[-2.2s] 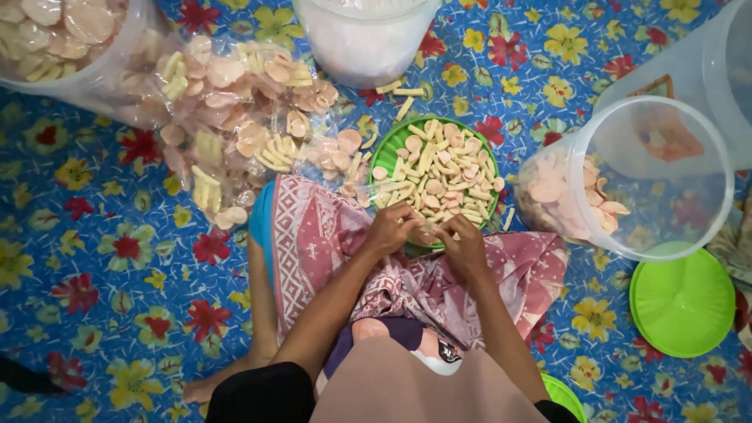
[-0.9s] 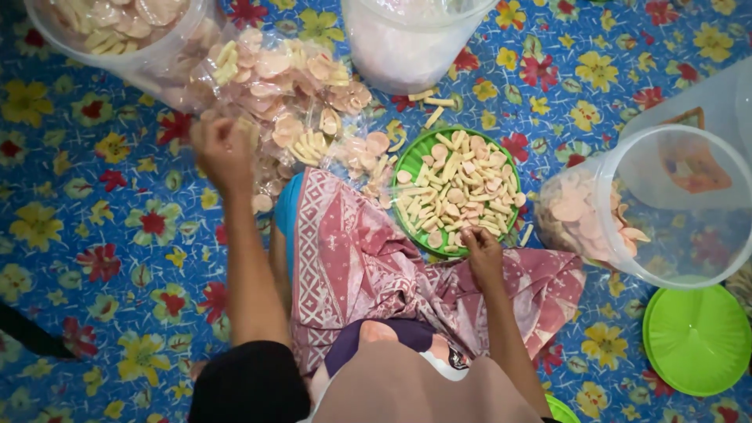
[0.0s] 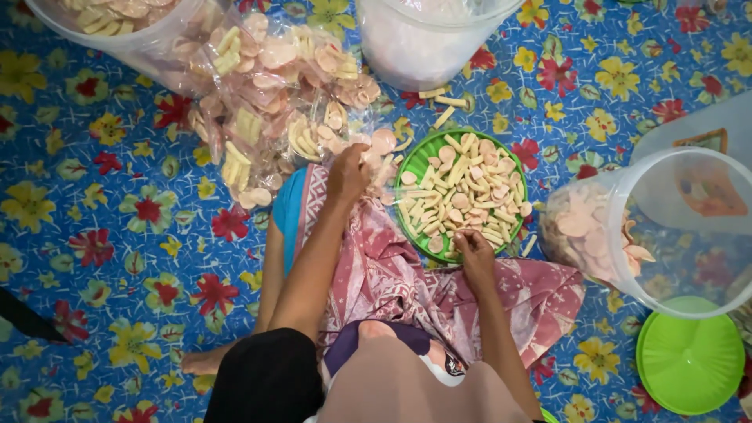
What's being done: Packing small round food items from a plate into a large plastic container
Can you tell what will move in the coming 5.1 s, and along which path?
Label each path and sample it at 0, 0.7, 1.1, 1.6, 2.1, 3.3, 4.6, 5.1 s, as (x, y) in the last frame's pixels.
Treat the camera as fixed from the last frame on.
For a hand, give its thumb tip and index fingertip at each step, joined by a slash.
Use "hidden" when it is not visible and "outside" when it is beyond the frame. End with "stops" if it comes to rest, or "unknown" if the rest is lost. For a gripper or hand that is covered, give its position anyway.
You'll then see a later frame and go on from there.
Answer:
small clear plastic bag: (376, 172) (435, 222) (445, 243) (441, 241) (441, 233) (445, 243) (452, 236) (452, 244)
left hand: (367, 165)/(368, 146) (425, 212)/(421, 206) (435, 231)/(434, 222) (431, 224)/(431, 217) (431, 222)/(431, 213) (450, 236)/(452, 234) (438, 226)/(439, 204) (448, 252)/(451, 234)
right hand: (458, 234)/(458, 232) (469, 232)/(462, 231) (468, 237)/(464, 231) (456, 243)/(456, 238) (454, 241)/(455, 238) (444, 242)/(446, 240) (464, 252)/(468, 242) (450, 253)/(450, 243)

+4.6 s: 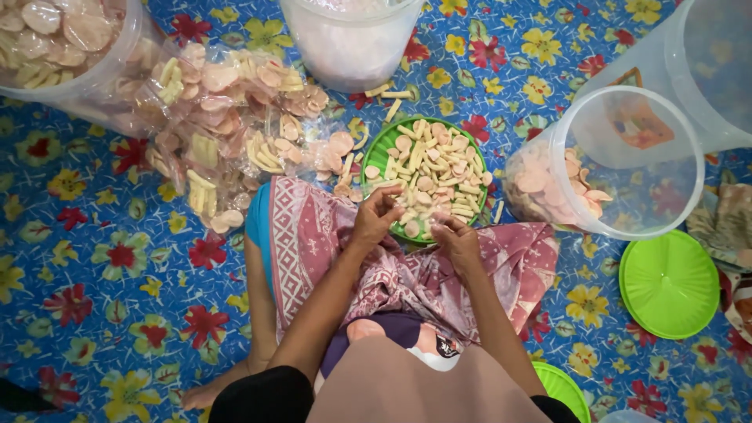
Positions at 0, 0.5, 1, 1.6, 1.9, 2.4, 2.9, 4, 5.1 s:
small clear plastic bag: (418, 216) (420, 223) (415, 214) (414, 209) (417, 213) (417, 218) (417, 222) (413, 205) (413, 202)
left hand: (403, 209)/(399, 189) (419, 231)/(418, 214) (409, 212)/(407, 205) (406, 206)/(405, 200) (408, 208)/(407, 201) (405, 214)/(405, 207) (410, 223)/(412, 211) (407, 206)/(407, 197) (399, 199)/(397, 189)
right hand: (433, 229)/(435, 219) (420, 232)/(418, 224) (447, 202)/(443, 193) (446, 194)/(446, 184) (435, 208)/(436, 201) (433, 214)/(431, 207) (424, 222)/(424, 213) (423, 193)/(427, 190) (444, 204)/(445, 199)

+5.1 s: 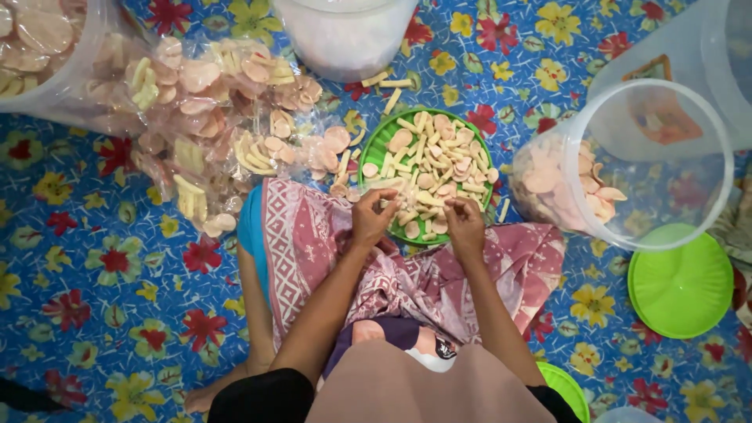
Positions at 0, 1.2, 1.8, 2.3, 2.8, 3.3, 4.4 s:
left hand: (399, 203)/(396, 192) (411, 220)/(406, 195) (411, 223)/(410, 186) (414, 224)/(416, 188) (414, 221)/(417, 195) (410, 221)/(415, 200) (408, 213)/(409, 200)
right hand: (447, 207)/(448, 202) (436, 219)/(440, 213) (425, 215)/(429, 207) (418, 215)/(422, 208) (423, 215)/(429, 211) (422, 218)/(431, 210) (449, 209)/(451, 200)

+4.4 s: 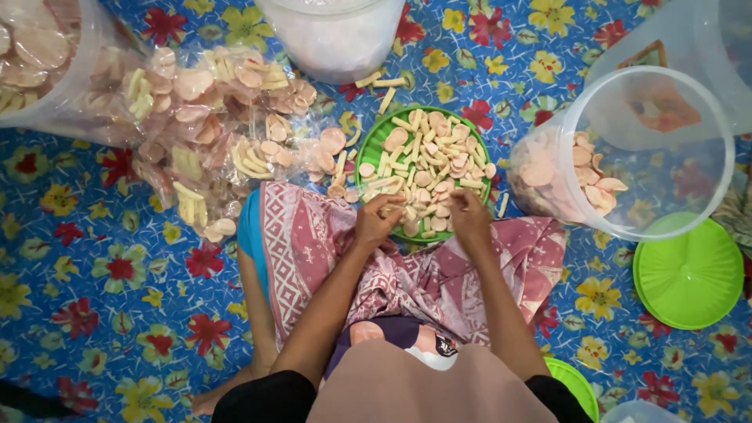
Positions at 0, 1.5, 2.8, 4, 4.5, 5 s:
right hand: (446, 206)/(449, 197) (433, 220)/(434, 211) (419, 215)/(420, 207) (418, 216)/(417, 208) (417, 220)/(426, 202) (416, 218)/(419, 210)

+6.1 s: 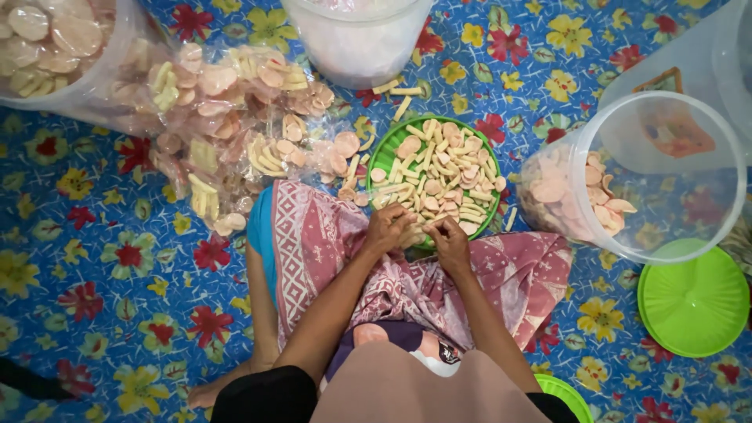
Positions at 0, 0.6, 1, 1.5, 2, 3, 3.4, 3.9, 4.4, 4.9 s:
small clear plastic bag: (417, 233) (316, 196) (135, 190) hidden hidden hidden hidden hidden hidden hidden
small clear plastic bag: hidden hidden hidden hidden (375, 192) (420, 224) (414, 220) (429, 231) (431, 228) (425, 226)
left hand: (415, 215)/(413, 220) (299, 190)/(296, 181) (135, 194)/(126, 195) (350, 185)/(347, 175) (371, 204)/(373, 186) (418, 230)/(416, 223) (399, 210)/(400, 198) (430, 230)/(427, 225) (423, 220)/(419, 218) (418, 210)/(416, 202)
right hand: (424, 227)/(429, 229) (431, 225)/(432, 222) (429, 226)/(429, 224) (429, 223)/(429, 221) (429, 223)/(429, 221) (423, 225)/(419, 216) (441, 224)/(440, 218) (428, 234)/(429, 230) (437, 221)/(445, 219) (443, 226)/(439, 217)

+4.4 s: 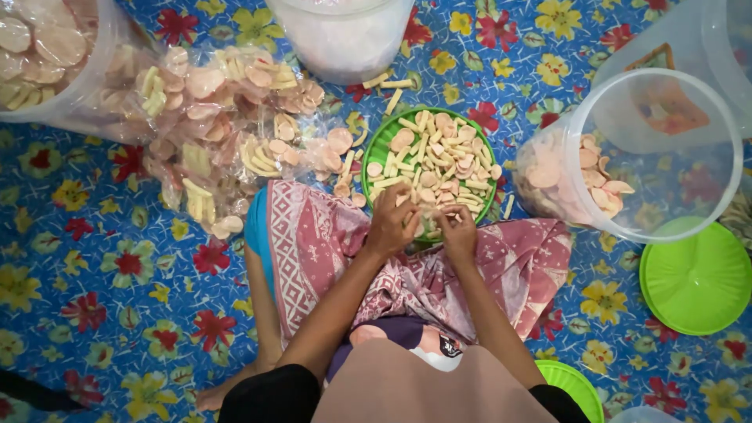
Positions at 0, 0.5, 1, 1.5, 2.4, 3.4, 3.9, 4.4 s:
small clear plastic bag: (428, 220) (422, 218) (421, 216) (427, 227) (417, 201) (426, 210) (427, 217) (425, 217)
pale yellow cracker sticks: hidden hidden hidden hidden (478, 191) (444, 207) (432, 212) (425, 212)
left hand: (419, 212)/(415, 210) (413, 202)/(411, 194) (408, 204)/(406, 193) (421, 232)/(418, 203) (405, 197)/(401, 188) (409, 203)/(408, 192) (417, 217)/(416, 204) (420, 220)/(419, 201)
right hand: (434, 212)/(442, 209) (440, 217)/(436, 208) (442, 219)/(438, 217) (436, 231)/(437, 229) (475, 206)/(474, 197) (449, 212)/(448, 200) (437, 218)/(439, 206) (437, 214)/(438, 208)

